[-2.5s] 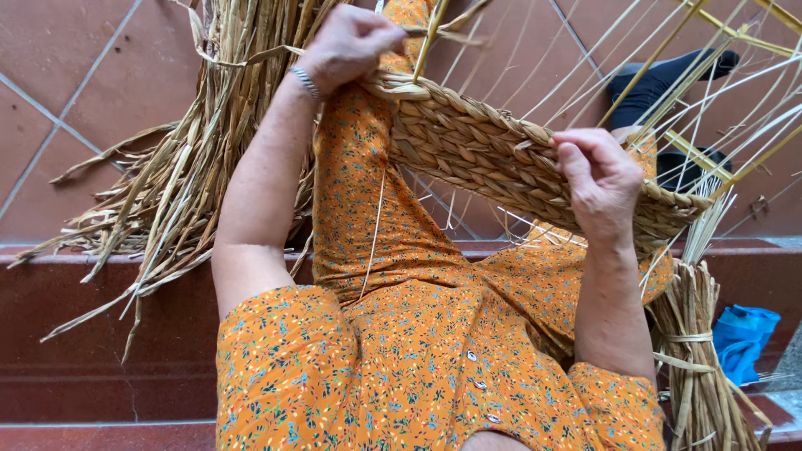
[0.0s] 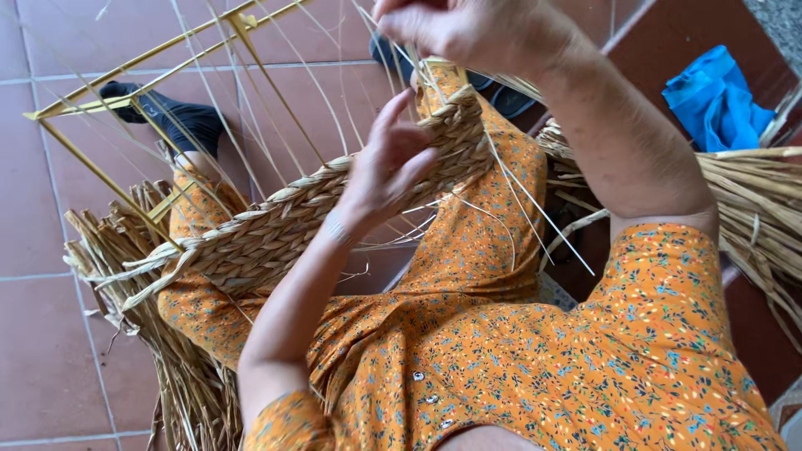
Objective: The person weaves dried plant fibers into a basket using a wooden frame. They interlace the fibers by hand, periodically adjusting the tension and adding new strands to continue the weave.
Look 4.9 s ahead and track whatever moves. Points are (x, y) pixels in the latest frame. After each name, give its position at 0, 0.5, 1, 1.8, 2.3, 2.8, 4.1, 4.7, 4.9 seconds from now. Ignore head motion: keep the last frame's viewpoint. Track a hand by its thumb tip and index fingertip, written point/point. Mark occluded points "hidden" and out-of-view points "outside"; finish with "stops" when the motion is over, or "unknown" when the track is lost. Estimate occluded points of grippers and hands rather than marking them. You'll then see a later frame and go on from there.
partly woven basket on yellow frame: (320, 207) (320, 207) (320, 207) (320, 207) (320, 207) (320, 207) (305, 210) (340, 179) (346, 181)
bundle of thin pale strips: (514, 85) (514, 85) (534, 39) (512, 45) stops
single thin pale strip: hidden hidden (272, 97) (334, 171) (301, 305) (311, 288) (311, 254) hidden hidden
left hand: (429, 156)/(405, 98) (417, 77)/(434, 73) (225, 92)/(248, 84) (267, 188)/(274, 164) (261, 263)/(265, 244) (278, 253)/(268, 238) (251, 187)/(248, 182) (246, 158)/(245, 142) (281, 160)/(277, 153)
right hand: (386, 27)/(377, 20) (511, 120)/(514, 62) (557, 64)/(559, 61) (391, 205)/(386, 209) (285, 227)/(277, 224) (220, 208)/(221, 203) (222, 186)/(213, 181) (248, 160)/(235, 156) (266, 148)/(249, 144)

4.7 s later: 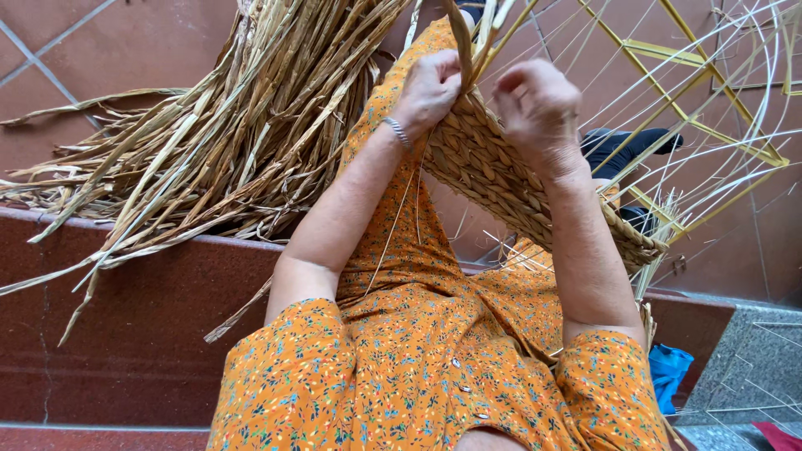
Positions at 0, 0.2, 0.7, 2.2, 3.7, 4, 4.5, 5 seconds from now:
partly woven basket on yellow frame: (526, 182) (529, 188) (525, 179) (543, 191) (560, 200) (563, 207) (542, 201) (533, 196)
left hand: (466, 70)/(479, 62) (480, 104)/(478, 95) (476, 80)/(471, 81) (461, 104)/(477, 94) (464, 109)/(459, 104) (476, 83)/(481, 76) (493, 93)/(483, 90) (463, 120)/(500, 106)
right hand: (496, 87)/(504, 78) (495, 91)/(496, 75) (508, 76)/(510, 85) (528, 263)/(529, 270) (485, 111)/(499, 119) (498, 159)/(512, 163) (478, 190)/(509, 171) (554, 120)/(557, 120)

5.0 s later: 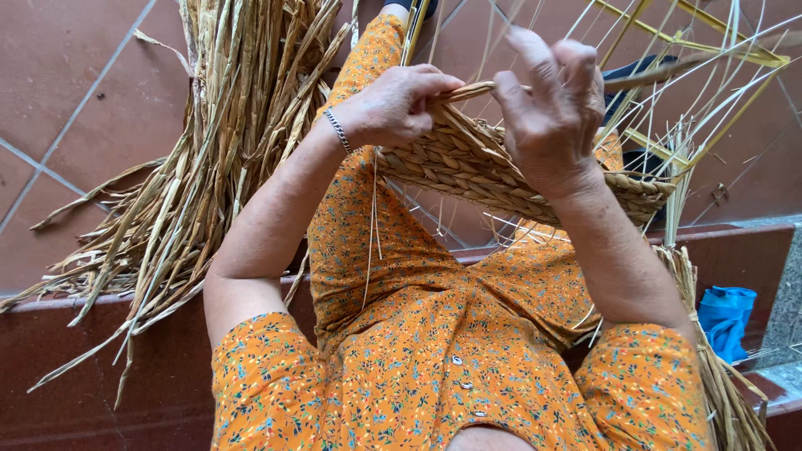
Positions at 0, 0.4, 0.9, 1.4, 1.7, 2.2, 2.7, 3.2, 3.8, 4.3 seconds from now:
partly woven basket on yellow frame: (514, 169) (521, 166) (523, 170) (537, 176) (518, 170) stops
left hand: (428, 110)/(460, 86) (455, 95)/(466, 74) (437, 83)/(435, 82) (446, 86)/(452, 82) (442, 100)/(462, 94) (490, 125)/(458, 114) (457, 123)/(452, 113) (453, 117)/(450, 107) (453, 105)/(450, 93) (456, 99)/(463, 86)
right hand: (510, 87)/(512, 86) (512, 108)/(525, 101) (461, 116)/(492, 108) (449, 162)/(479, 149) (483, 134)/(486, 127) (505, 109)/(502, 109) (478, 114)/(501, 111) (485, 123)/(489, 113) (480, 125)/(486, 128) (488, 159)/(510, 153)

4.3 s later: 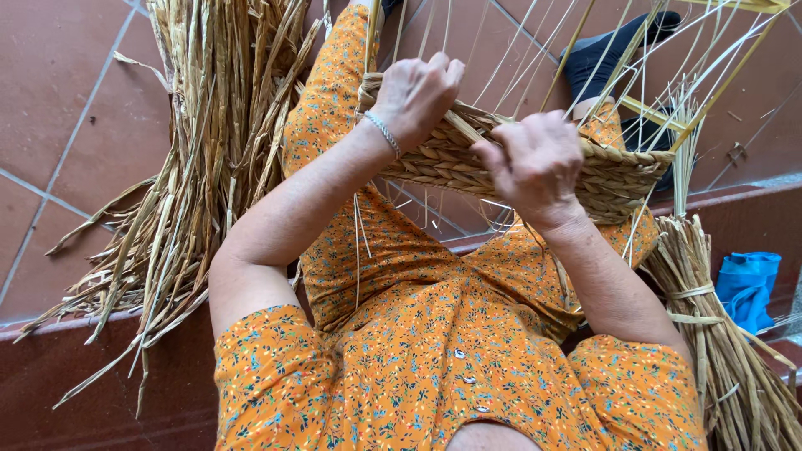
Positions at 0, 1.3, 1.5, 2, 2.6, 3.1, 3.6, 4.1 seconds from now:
left hand: (441, 84)/(446, 70) (454, 90)/(460, 82) (453, 100)/(448, 88) (455, 57)/(451, 59) (436, 117)/(434, 105) (453, 80)/(463, 70) (455, 119)/(472, 102) (480, 109)/(486, 91)
right hand: (475, 143)/(497, 135) (550, 100)/(567, 105) (533, 123)/(538, 105) (673, 183)/(717, 148) (457, 103)/(491, 108) (522, 111)/(522, 103) (494, 123)/(493, 105) (502, 106)/(509, 109)

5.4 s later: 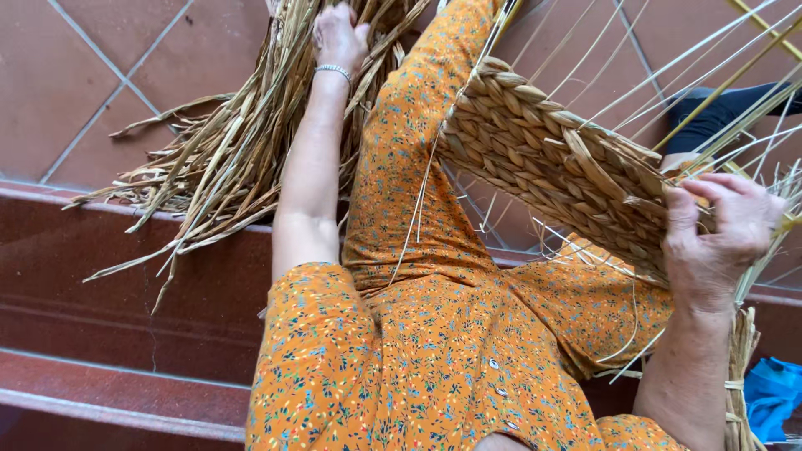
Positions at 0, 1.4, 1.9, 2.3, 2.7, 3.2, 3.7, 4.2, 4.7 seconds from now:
partly woven basket on yellow frame: (576, 163) (584, 180) (567, 176) (563, 177) (555, 173) (559, 178) (561, 178) (556, 180) (548, 178)
long dried fiber strand: hidden hidden (699, 241) (707, 231) (701, 226) (614, 234) (608, 222) (623, 239) (661, 251)
left hand: (373, 17)/(354, 10) (532, 100)/(542, 81) (529, 117)/(529, 110) (542, 106)/(548, 85) (543, 109)/(558, 99) (555, 150)/(550, 128) (547, 132)/(551, 126) (560, 95)/(581, 52) (567, 108)/(583, 103)

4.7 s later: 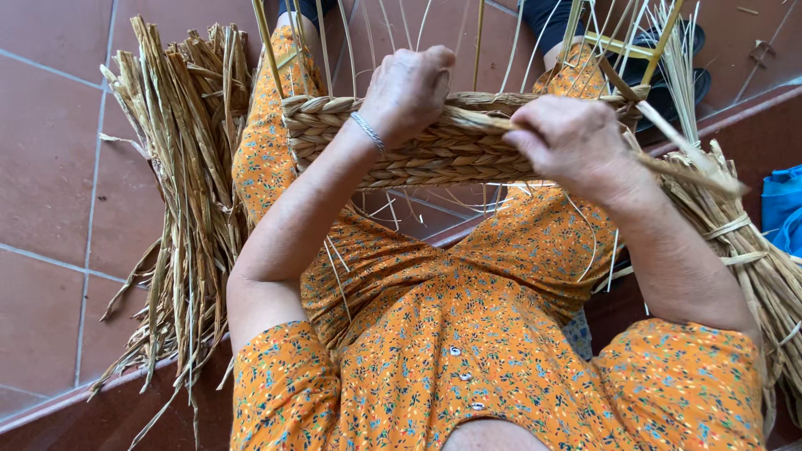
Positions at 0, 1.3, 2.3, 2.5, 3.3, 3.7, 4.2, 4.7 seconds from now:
long dried fiber strand: (589, 144) (623, 93) (590, 90) (643, 88) (586, 147) (553, 173) (516, 157) (543, 178)
left hand: (435, 72)/(446, 59) (448, 111)/(449, 96) (455, 91)/(469, 72) (457, 112)/(465, 89) (451, 84)/(459, 84) (466, 74)/(446, 74) (461, 77)/(443, 64) (482, 77)/(475, 72)
right hand: (502, 137)/(516, 123) (489, 104)/(492, 81) (495, 139)/(494, 122) (522, 84)/(520, 83) (472, 47)/(461, 37) (530, 66)/(513, 94) (597, 77)/(580, 86) (655, 144)/(702, 124)

